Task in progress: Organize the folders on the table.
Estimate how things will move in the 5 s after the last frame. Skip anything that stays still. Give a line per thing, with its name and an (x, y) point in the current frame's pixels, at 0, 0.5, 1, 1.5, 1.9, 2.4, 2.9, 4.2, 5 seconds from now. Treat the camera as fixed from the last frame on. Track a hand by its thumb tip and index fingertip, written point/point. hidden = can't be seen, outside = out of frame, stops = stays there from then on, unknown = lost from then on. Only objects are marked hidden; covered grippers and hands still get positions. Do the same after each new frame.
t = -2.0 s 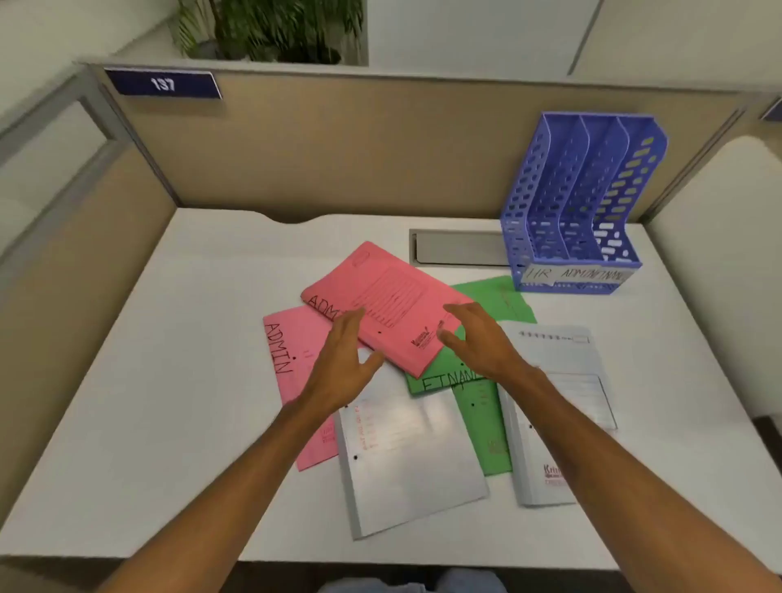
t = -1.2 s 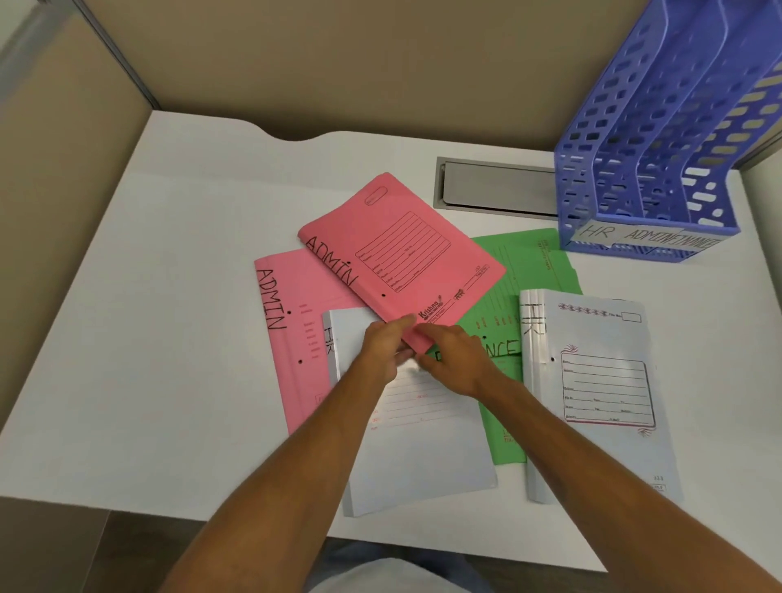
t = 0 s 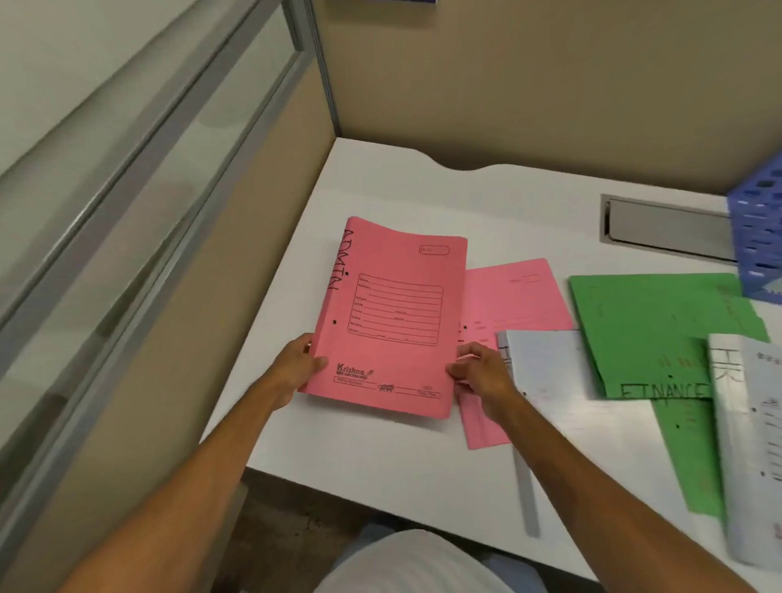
dark pink ADMIN folder: (393, 315) (362, 334) (354, 329) (306, 313) stops
light pink ADMIN folder: (511, 312) (511, 312) (511, 312) (511, 312) (502, 325) (477, 300) (419, 283) (378, 333) (377, 333)
left hand: (323, 360)/(329, 342) (291, 371)/(288, 364) (294, 368)/(278, 355) (462, 397)/(444, 371) (480, 379)/(469, 371) (418, 311)/(419, 299) (347, 283)/(347, 277) (331, 338)/(326, 328) (554, 430)/(541, 404)
right hand: (453, 375)/(454, 363) (411, 392)/(413, 375) (395, 383)/(406, 364) (501, 406)/(513, 365) (518, 410)/(518, 366) (515, 400)/(526, 354) (469, 331)/(486, 321) (444, 365)/(457, 351) (627, 434)/(632, 424)

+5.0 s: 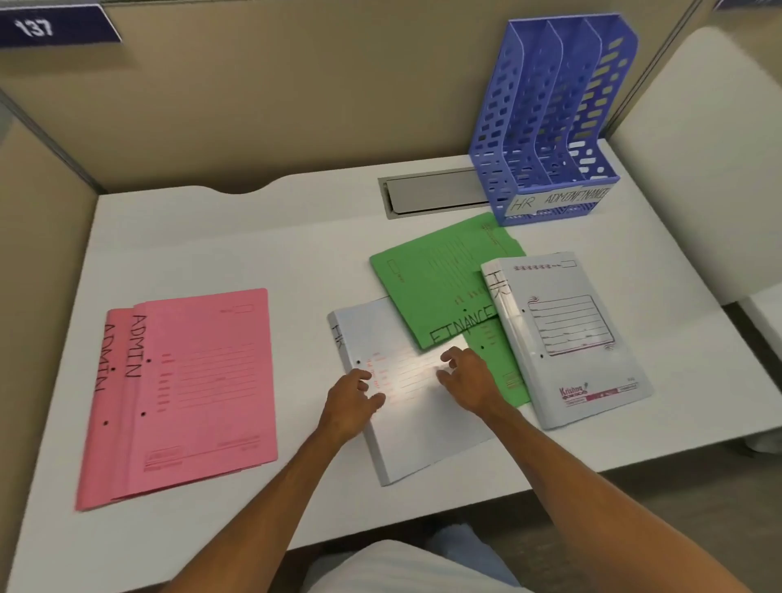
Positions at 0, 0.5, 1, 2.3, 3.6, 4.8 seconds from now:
plain white HR folder: (409, 385) (418, 378) (345, 368) (318, 363) (270, 373) (270, 373)
white Krishna HR folder: (566, 333) (566, 333) (566, 333) (566, 333) (557, 318) (355, 350)
left hand: (382, 397)/(369, 379) (378, 390)/(362, 389) (294, 373)/(282, 359) (296, 363)/(284, 349) (537, 298)/(526, 299) (301, 340)/(287, 336)
right hand: (440, 372)/(445, 361) (457, 377)/(454, 352) (402, 386)/(405, 354) (394, 360)/(396, 354) (537, 329)/(547, 287) (408, 358)/(407, 341)

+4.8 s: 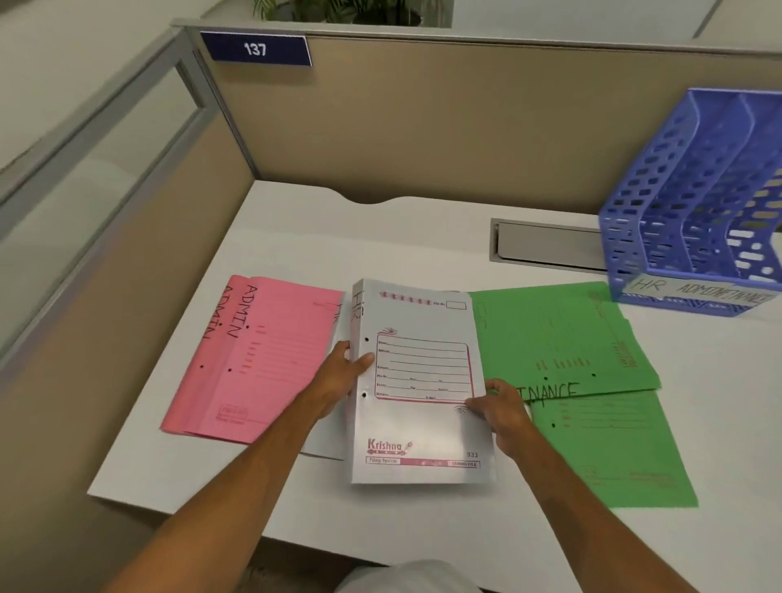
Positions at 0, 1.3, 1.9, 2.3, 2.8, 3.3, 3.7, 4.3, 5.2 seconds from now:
white Krishna HR folder: (418, 379) (409, 375) (394, 369) stops
green FINANCE folder: (562, 340) (559, 342) (598, 364) (622, 385) (659, 398) (694, 423) (701, 426) (695, 417) (541, 398)
green FINANCE folder: (608, 440) (608, 440) (608, 440) (608, 440) (608, 440) (595, 414) (586, 415) (574, 401) (442, 378)
left hand: (372, 355)/(361, 346) (404, 377)/(403, 364) (539, 406)/(529, 402) (535, 395)/(531, 375) (546, 379)/(540, 370) (581, 453)/(537, 433) (584, 455)/(563, 440) (572, 443)/(559, 409) (441, 421)/(425, 396)
right hand: (468, 408)/(472, 391) (523, 389)/(527, 398) (564, 414)/(563, 411) (708, 449)/(697, 448) (734, 502)/(740, 488) (722, 519)/(721, 512) (704, 483)/(717, 472) (645, 450)/(649, 405) (485, 429)/(493, 399)

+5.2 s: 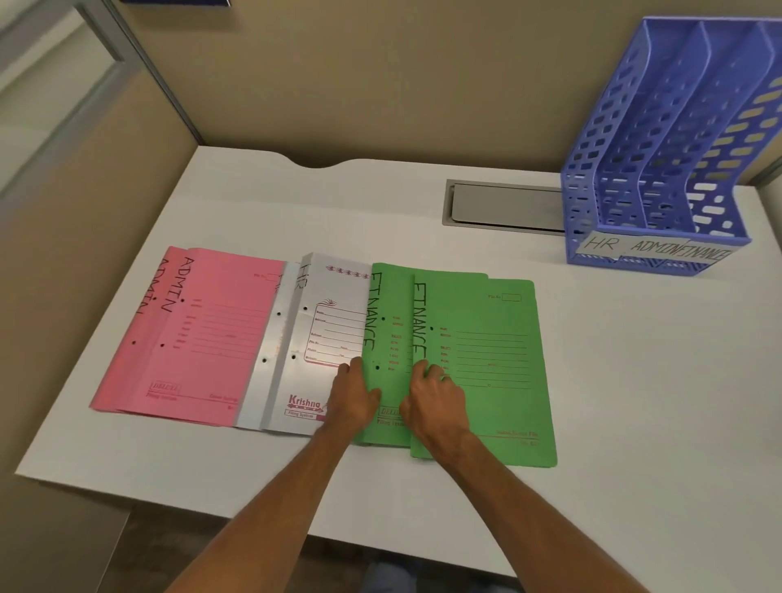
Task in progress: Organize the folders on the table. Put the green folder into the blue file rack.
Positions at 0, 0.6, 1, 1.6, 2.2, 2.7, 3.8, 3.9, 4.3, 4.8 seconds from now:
green FINANCE folder: (479, 364) (477, 365) (476, 366) (492, 363) (624, 286) outside outside outside outside outside
left hand: (378, 391)/(363, 366) (388, 391)/(377, 358) (432, 402)/(415, 368) (460, 374)/(443, 355) (627, 319)/(601, 280) outside outside outside outside outside
right hand: (418, 398)/(430, 367) (446, 399)/(449, 374) (511, 410)/(525, 382) (534, 389)/(540, 371) (635, 285)/(606, 269) outside outside outside outside outside

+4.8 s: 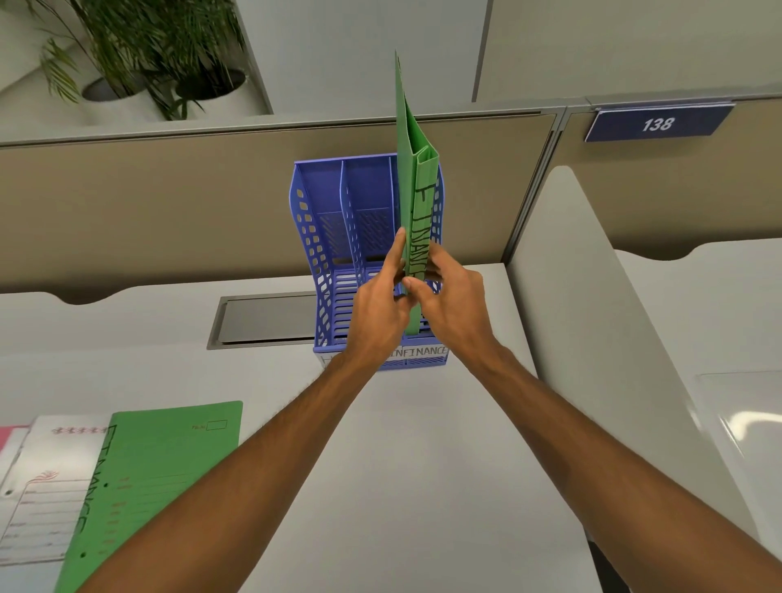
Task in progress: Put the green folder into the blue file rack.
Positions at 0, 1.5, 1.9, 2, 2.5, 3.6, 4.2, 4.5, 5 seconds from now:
green FINANCE folder: (418, 220) (410, 243) (407, 253) (404, 253) (410, 256) (409, 250) stops
green FINANCE folder: (153, 477) (153, 477) (153, 477) (153, 477) (153, 477) (153, 477) (153, 477) (153, 477) (190, 501)
left hand: (418, 288)/(392, 232) (407, 313)/(390, 259) (398, 324)/(384, 271) (397, 326)/(383, 273) (404, 334)/(389, 288) (390, 350)/(387, 326) (337, 387)/(323, 350) (228, 451)/(214, 417) (76, 591)/(55, 561)
right hand: (406, 279)/(418, 239) (401, 304)/(414, 272) (392, 315)/(407, 276) (390, 318)/(404, 280) (400, 321)/(412, 283) (394, 322)/(413, 289) (383, 356)/(396, 341) (280, 432)/(290, 408) (168, 548)/(197, 509)

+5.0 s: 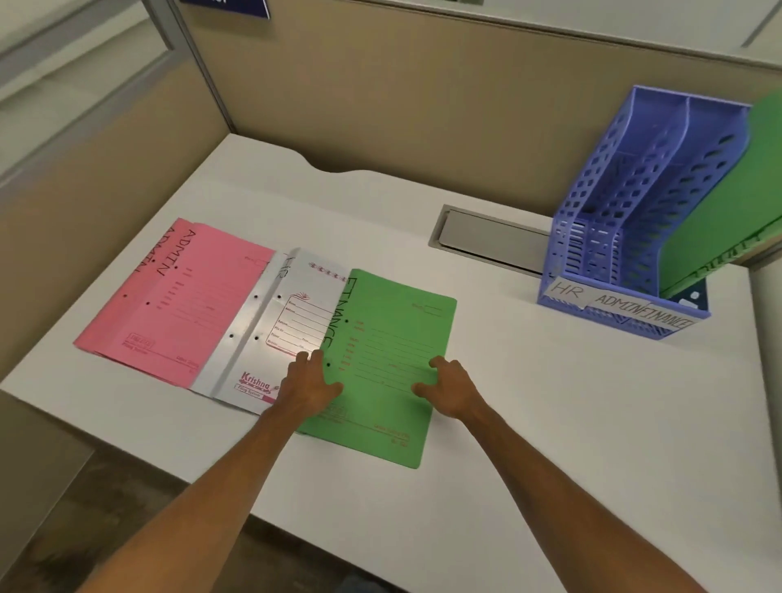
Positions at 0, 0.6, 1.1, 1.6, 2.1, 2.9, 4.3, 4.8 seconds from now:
green FINANCE folder: (731, 214) (731, 214) (731, 214) (731, 214) (742, 203) (765, 183) (772, 210) outside
green FINANCE folder: (381, 363) (385, 359) (441, 291) (617, 263) outside outside (781, 213) outside
left hand: (342, 386)/(321, 358) (336, 367)/(324, 353) (425, 308)/(414, 289) (643, 360)/(617, 323) (759, 288)/(766, 249) outside outside outside
right hand: (414, 386)/(428, 368) (414, 374)/(430, 366) (433, 251)/(449, 265) (653, 279)/(657, 288) outside outside (733, 251)/(754, 246) (739, 277)/(771, 252)

